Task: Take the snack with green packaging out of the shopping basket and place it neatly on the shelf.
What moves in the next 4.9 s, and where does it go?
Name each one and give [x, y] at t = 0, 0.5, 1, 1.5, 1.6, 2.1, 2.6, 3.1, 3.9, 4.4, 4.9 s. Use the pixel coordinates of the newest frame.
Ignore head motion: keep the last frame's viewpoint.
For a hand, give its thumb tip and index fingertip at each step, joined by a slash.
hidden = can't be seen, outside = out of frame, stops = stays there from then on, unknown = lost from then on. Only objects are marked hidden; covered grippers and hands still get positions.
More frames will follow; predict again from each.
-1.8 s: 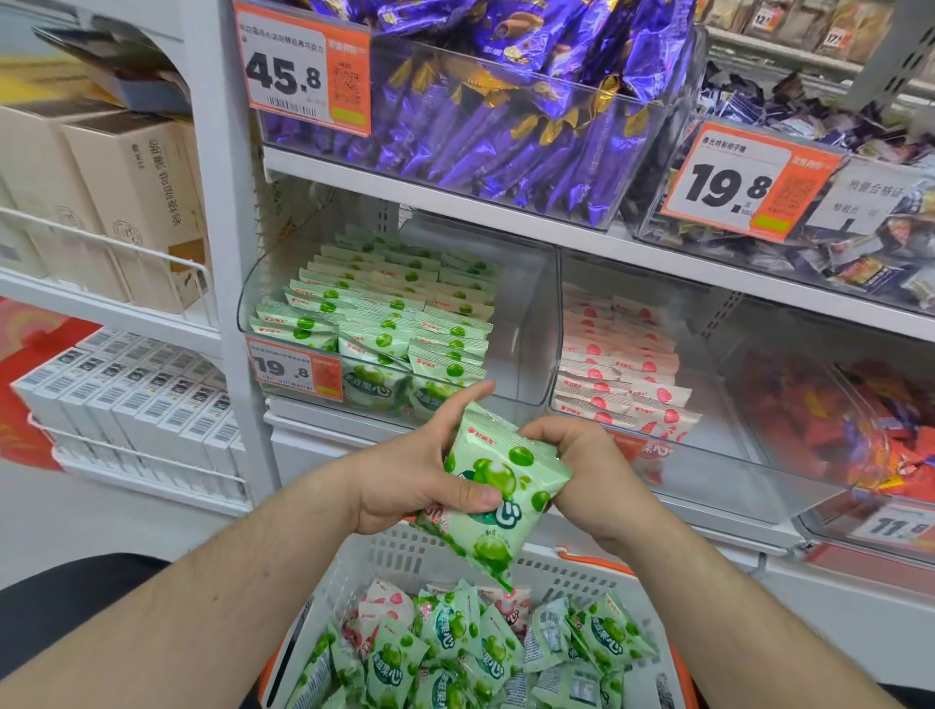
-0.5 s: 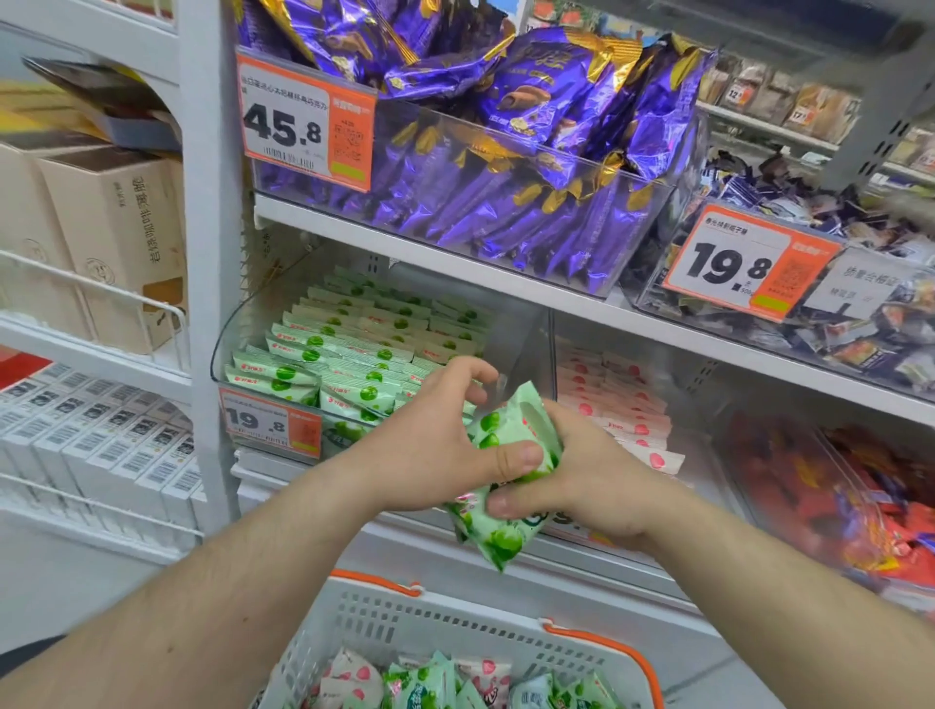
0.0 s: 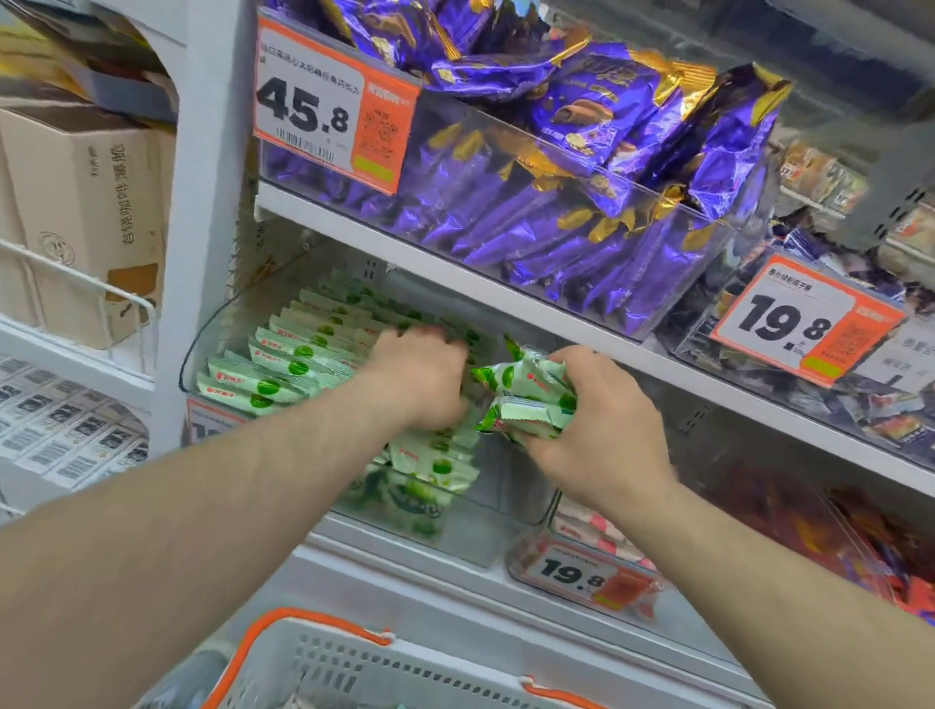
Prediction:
bunch of green snack packets: [526, 398] [518, 378] [494, 367] [496, 365] [491, 364] [482, 378] [482, 380] [484, 371] [495, 386] stops
left hand: [465, 396]/[453, 354] [480, 372]/[476, 364] [477, 374]/[486, 343] [484, 381]/[480, 351] [480, 379]/[479, 352] [467, 381]/[468, 367] [468, 383]/[474, 362] [479, 367]/[471, 364] outside outside outside
right hand: [506, 427]/[544, 376] [503, 384]/[530, 334] [485, 372]/[496, 341] [491, 363]/[489, 342] [489, 367]/[489, 352] [494, 392]/[489, 356] [484, 411]/[500, 358] [493, 386]/[502, 375] outside outside outside

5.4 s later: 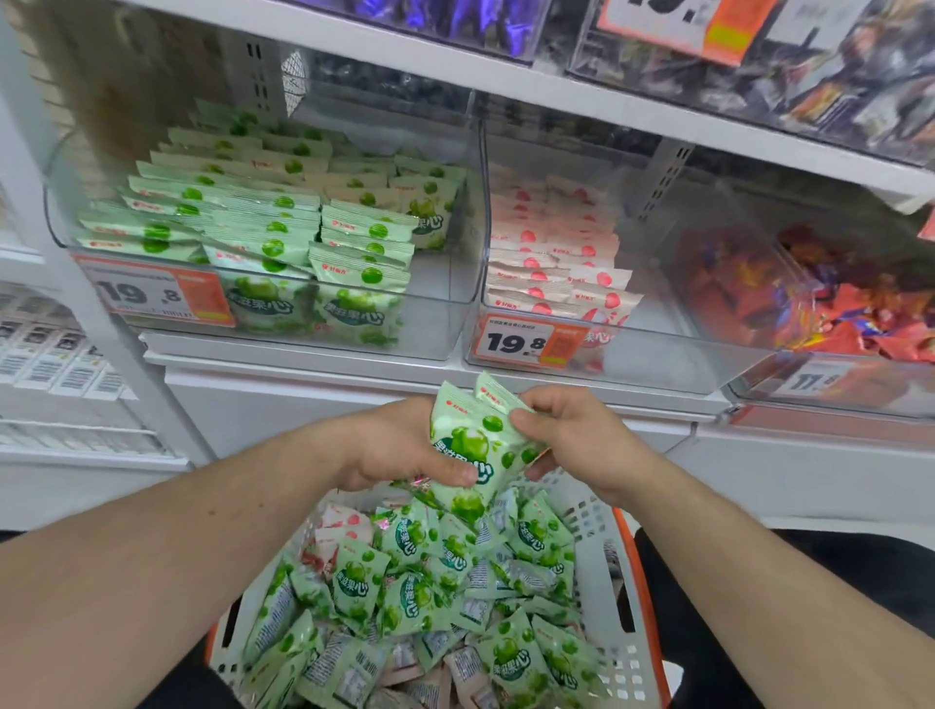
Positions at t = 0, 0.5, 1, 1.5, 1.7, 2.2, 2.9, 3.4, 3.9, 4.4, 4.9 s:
bunch of green snack packets: [476, 439] [459, 492] [460, 493] [473, 479] [475, 461] [471, 421] [479, 285] [437, 197] [402, 213] [432, 209] [431, 243]
left hand: [468, 487]/[489, 448] [464, 520]/[450, 469] [456, 518]/[444, 473] [470, 483]/[476, 447] [494, 411]/[496, 423] [461, 473]/[484, 389] [462, 214]/[442, 208] [425, 268]/[421, 227] [403, 258]/[401, 233] [400, 253]/[394, 217] [407, 256]/[395, 222]
right hand: [510, 417]/[502, 432] [497, 500]/[515, 528] [540, 554]/[540, 555] [490, 484]/[488, 487] [481, 407]/[491, 422] [437, 405]/[468, 342] [449, 324]/[464, 245] [465, 211]/[431, 148] [399, 196]/[380, 149] [425, 224]/[413, 162] [418, 269]/[421, 210]

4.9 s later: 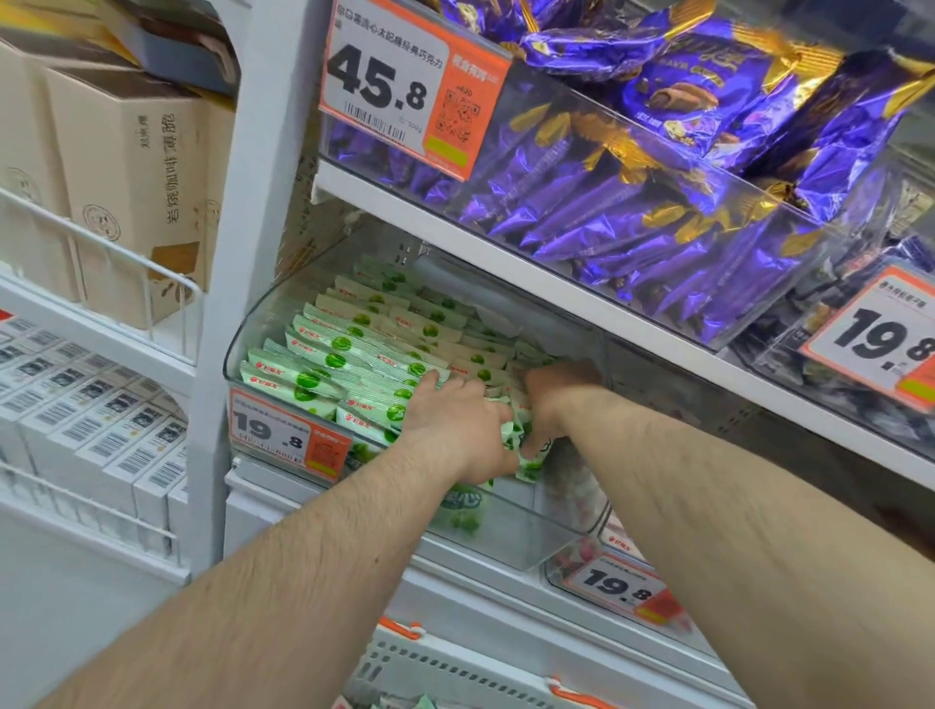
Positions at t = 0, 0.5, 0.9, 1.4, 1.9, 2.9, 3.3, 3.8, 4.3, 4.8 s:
bunch of green snack packets: [526, 424] [517, 414] [516, 409] [530, 396] [532, 415] stops
left hand: [521, 452]/[510, 408] [519, 450]/[508, 417] [523, 469]/[512, 418] [521, 470]/[513, 416] [557, 494]/[539, 413] outside outside/[518, 692] [571, 684]/[583, 708] [580, 645]/outside outside
right hand: [519, 458]/[530, 396] [527, 440]/[534, 390] [540, 404]/[542, 379] [510, 433]/[500, 430] [529, 424]/[514, 417] outside outside outside outside outside

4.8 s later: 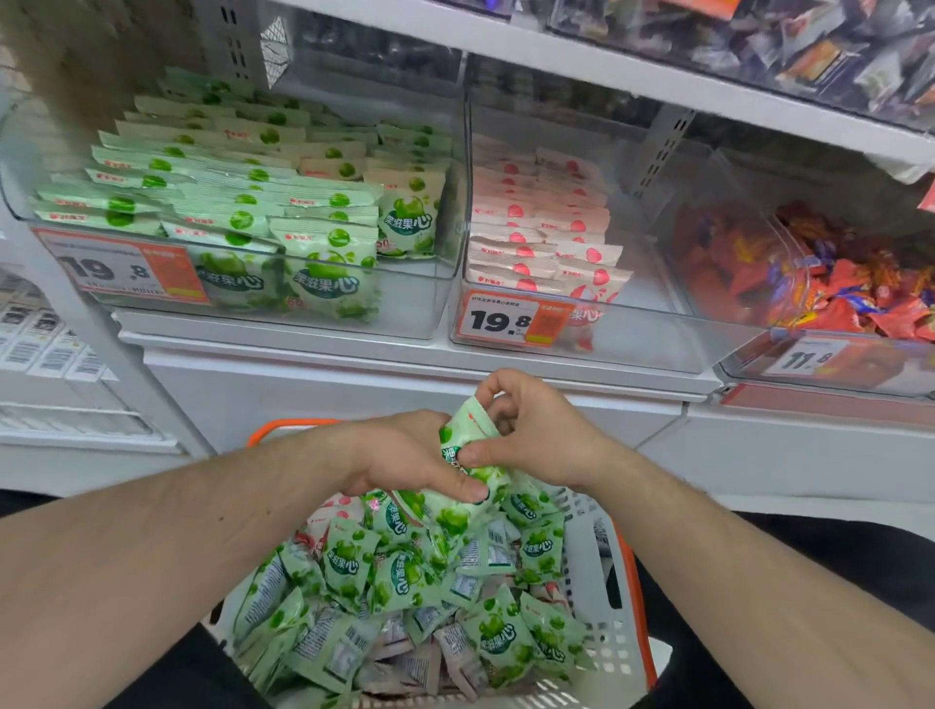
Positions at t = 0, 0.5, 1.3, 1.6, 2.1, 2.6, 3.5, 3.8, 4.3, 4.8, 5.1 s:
bunch of green snack packets: [467, 465] [451, 459] [423, 416] [415, 408] [443, 389] [446, 337] [423, 298] [412, 269] [405, 191] [382, 177] [385, 210]
left hand: [491, 505]/[485, 466] [466, 494]/[449, 458] [440, 374]/[435, 388] [424, 360]/[400, 369] [399, 309]/[460, 377] [451, 328]/[434, 301] [418, 351]/[399, 231] [406, 308]/[388, 198] [304, 76]/[323, 127] [357, 235]/[369, 214] [339, 234]/[345, 209]
right hand: [457, 460]/[473, 416] [517, 554]/[539, 557] [508, 460]/[523, 449] [518, 450]/[534, 445] [437, 412]/[450, 411] [439, 335]/[506, 328] [381, 354]/[373, 231] [381, 330]/[379, 246] [405, 225]/[401, 146] [395, 148]/[368, 109] [401, 180]/[379, 160]

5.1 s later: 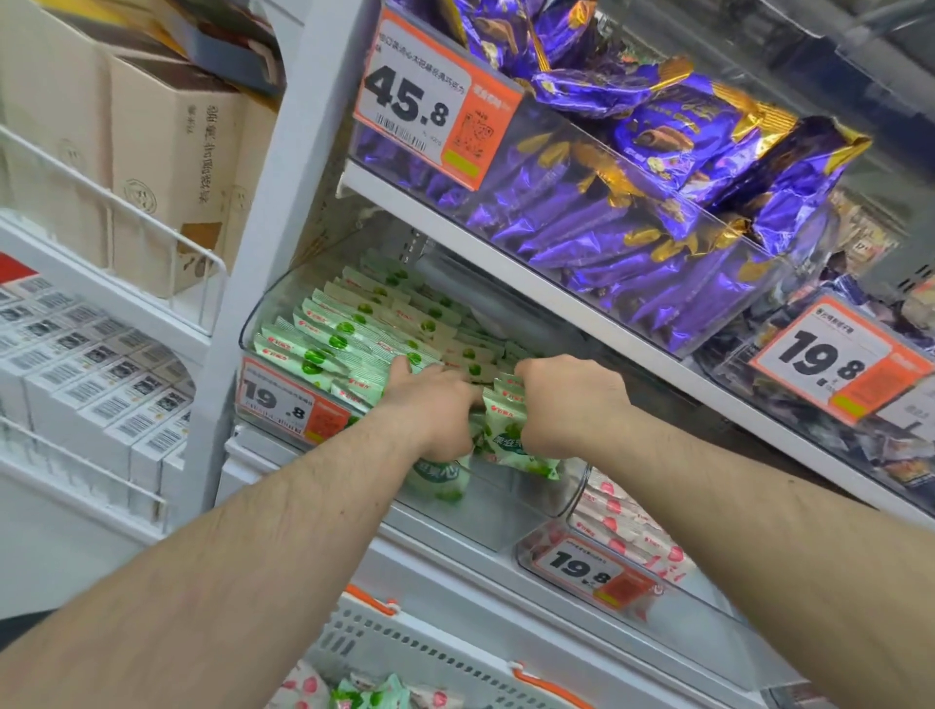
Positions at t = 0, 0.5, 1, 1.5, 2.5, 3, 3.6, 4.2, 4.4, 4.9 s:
bunch of green snack packets: [511, 427] [494, 446] [489, 437] [513, 451] [523, 446] stops
bunch of green snack packets: hidden hidden hidden hidden outside outside [562, 627] [565, 574] [566, 588] [556, 601]
left hand: [465, 432]/[473, 409] [478, 446]/[501, 399] [477, 448]/[484, 381] [505, 493]/[507, 434] outside outside/[479, 674] [553, 640]/[559, 639] [542, 572]/[558, 563] [560, 610]/[567, 562] [553, 648]/[559, 578]
right hand: [546, 421]/[530, 395] [511, 468]/[505, 431] [506, 448]/[517, 414] [536, 429]/[534, 395] outside [508, 706]/outside [658, 583]/[567, 608] [626, 600]/[610, 584] [625, 588]/[607, 595] [588, 603]/[577, 578]

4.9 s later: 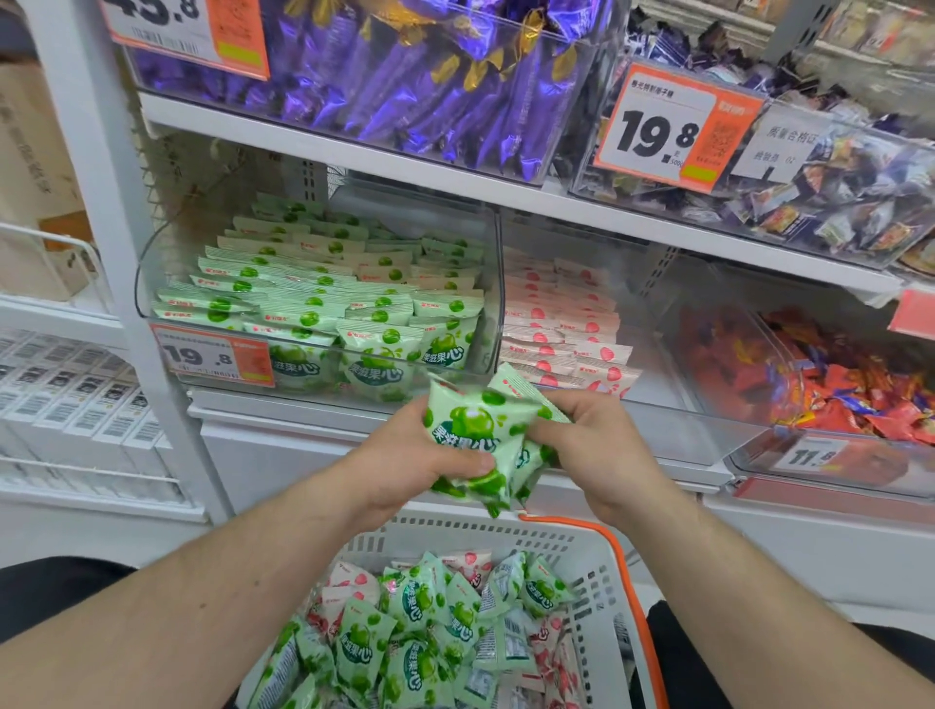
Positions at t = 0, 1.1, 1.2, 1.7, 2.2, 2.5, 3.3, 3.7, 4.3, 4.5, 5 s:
bunch of green snack packets: [489, 436] [476, 476] [477, 472] [496, 427] [476, 323] [437, 324] [451, 326] [439, 362] stops
left hand: [488, 469]/[488, 417] [489, 522]/[493, 447] [490, 530]/[495, 451] [488, 486]/[495, 350] [404, 330]/[402, 315] [394, 322]/[391, 314] [374, 311]/[380, 306] [378, 316]/[381, 303] [389, 323]/[393, 310] [406, 347]/[406, 314] [461, 564]/[479, 523]
right hand: [521, 430]/[505, 413] [452, 470]/[470, 452] [451, 507]/[462, 443] [472, 488]/[457, 411] [480, 356]/[502, 305] [447, 305]/[441, 282] [439, 337]/[440, 290] [430, 393]/[435, 339] [428, 355]/[449, 339] [432, 349]/[448, 341] [512, 563]/[532, 580]

